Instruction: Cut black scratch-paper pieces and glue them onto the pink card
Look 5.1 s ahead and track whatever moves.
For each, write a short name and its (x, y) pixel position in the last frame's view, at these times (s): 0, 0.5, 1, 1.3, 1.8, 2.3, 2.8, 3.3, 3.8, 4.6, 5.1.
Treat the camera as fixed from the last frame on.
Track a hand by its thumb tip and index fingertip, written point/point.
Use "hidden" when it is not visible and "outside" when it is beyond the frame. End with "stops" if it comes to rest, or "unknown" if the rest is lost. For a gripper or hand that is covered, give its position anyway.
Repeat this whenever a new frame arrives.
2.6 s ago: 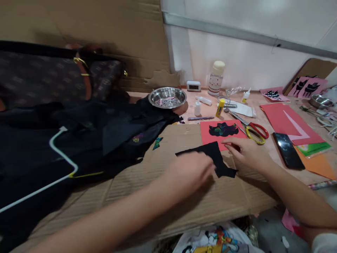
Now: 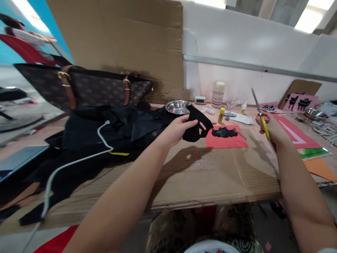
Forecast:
black fabric scrap: (197, 125) (183, 115) (194, 122) (198, 124) (199, 123) (199, 122) (199, 122) (199, 123) (198, 122) (195, 125) (208, 124)
red and yellow handled scissors: hidden (229, 140) (222, 144) (223, 145) (223, 143) (222, 143) (222, 144) (222, 144) (222, 144) (221, 146) (226, 137)
left hand: (202, 121)/(201, 122) (182, 112)/(183, 111) (197, 118)/(197, 115) (202, 121)/(202, 116) (207, 125)/(206, 119) (206, 124)/(204, 115) (206, 125)/(203, 111) (205, 125)/(204, 112) (205, 126)/(204, 110) (203, 128)/(202, 113) (202, 122)/(200, 130)

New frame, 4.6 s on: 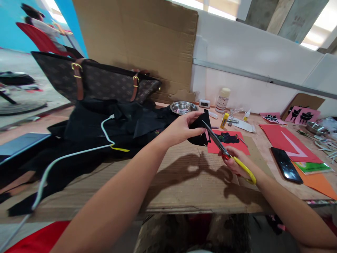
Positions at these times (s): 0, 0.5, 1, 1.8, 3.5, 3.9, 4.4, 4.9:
black fabric scrap: (200, 128) (213, 129) (206, 121) (203, 122) (204, 122) (203, 115) (203, 130) (207, 137)
red and yellow handled scissors: (224, 152) (229, 144) (228, 146) (224, 149) (225, 150) (225, 147) (223, 150) (223, 150)
left hand: (207, 132)/(207, 117) (208, 126)/(204, 133) (219, 139)/(216, 126) (209, 121)/(206, 119) (209, 120)/(210, 123) (210, 123)/(204, 125) (208, 120)/(204, 116) (207, 124)/(205, 113)
right hand: (219, 160)/(220, 158) (232, 147)/(224, 152) (231, 147)/(227, 159) (229, 156)/(219, 157) (227, 155)/(219, 156) (229, 153)/(221, 156) (230, 156)/(219, 160) (230, 154)/(217, 159)

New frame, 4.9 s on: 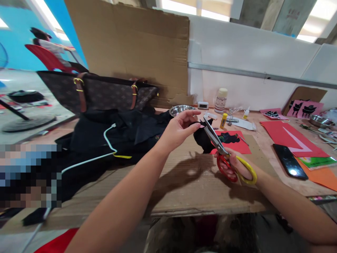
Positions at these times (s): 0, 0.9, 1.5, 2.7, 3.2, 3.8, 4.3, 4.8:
black fabric scrap: (203, 139) (203, 143) (198, 151) stops
red and yellow handled scissors: (222, 150) (222, 154) (229, 146) (211, 152) stops
small black cutout with pink template: hidden hidden (202, 129) (221, 154) (211, 183) (214, 179) (217, 178) (217, 179)
white squeeze glue bottle: hidden hidden hidden (205, 120) (205, 120) (213, 128) (230, 177) (228, 181)
left hand: (204, 126)/(201, 115) (203, 131)/(199, 120) (204, 130)/(201, 121) (222, 161)/(220, 160) (211, 182)/(212, 186) (210, 179)/(212, 181) (213, 175)/(214, 181) (214, 176)/(214, 182)
right hand: (228, 154)/(216, 160) (229, 159)/(216, 162) (221, 153)/(221, 148) (222, 152)/(222, 152) (204, 128)/(208, 116) (204, 134)/(206, 133) (221, 184)/(219, 180) (221, 182)/(219, 182)

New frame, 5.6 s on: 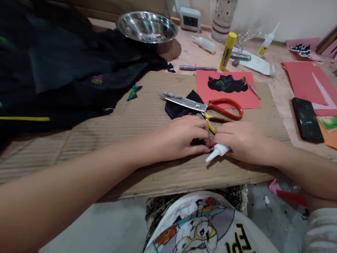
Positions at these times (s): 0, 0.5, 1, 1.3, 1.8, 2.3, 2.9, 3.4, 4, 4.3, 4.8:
white squeeze glue bottle: (220, 150) (226, 155) (223, 154) (227, 147) (236, 137) (227, 148) (227, 148) (226, 147) (226, 149) (224, 149) (220, 153)
left hand: (208, 147)/(207, 149) (207, 148)/(209, 150) (208, 147)/(209, 149) (208, 147)/(209, 149) (214, 154)/(211, 148) (210, 143)/(210, 148) (210, 142)/(209, 149) (209, 141)/(210, 145) (207, 142)/(209, 147) (208, 144)/(209, 147) (211, 150)/(204, 148)
right hand: (215, 145)/(215, 150) (218, 153)/(214, 154) (216, 149)/(216, 152) (217, 150)/(216, 150) (219, 147)/(223, 145) (218, 149)/(217, 151) (217, 148)/(216, 150) (216, 150)/(214, 150) (215, 152)/(214, 152) (214, 150)/(213, 151) (210, 147)/(212, 149)

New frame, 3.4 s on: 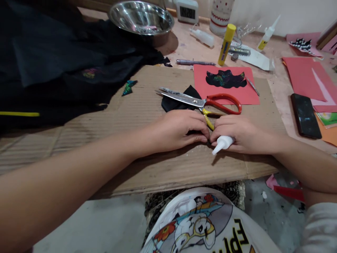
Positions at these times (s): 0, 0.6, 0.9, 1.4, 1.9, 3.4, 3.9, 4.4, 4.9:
white squeeze glue bottle: (224, 143) (224, 145) (222, 145) (218, 149) (231, 141) (231, 147) (232, 154) (236, 154) (230, 153)
left hand: (207, 137)/(208, 141) (206, 138)/(207, 143) (206, 140)/(207, 143) (209, 146)/(202, 144) (208, 143)/(204, 141) (208, 141)/(206, 148) (205, 138)/(205, 145) (203, 136)/(203, 143) (201, 135)/(202, 142)
right hand: (214, 146)/(212, 146) (213, 148)/(212, 148) (212, 146)/(212, 147) (208, 143)/(210, 145) (217, 146)/(215, 148) (219, 149)/(219, 153) (220, 156)/(218, 158) (219, 156)/(215, 157) (217, 156)/(218, 158)

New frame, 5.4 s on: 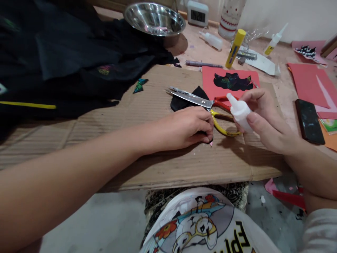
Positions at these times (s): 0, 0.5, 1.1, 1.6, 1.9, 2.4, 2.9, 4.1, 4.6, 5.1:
white squeeze glue bottle: (241, 114) (255, 119) (243, 123) (233, 124) (232, 125) (231, 125) (230, 125) (250, 130) (233, 124) (229, 125)
right hand: (249, 114)/(239, 107) (245, 124)/(240, 115) (233, 114)/(227, 126) (221, 118)/(222, 126) (218, 120)/(220, 127) (216, 120)/(218, 128) (216, 120)/(219, 129) (236, 131)/(238, 133) (219, 122)/(218, 130) (215, 124)/(218, 133)

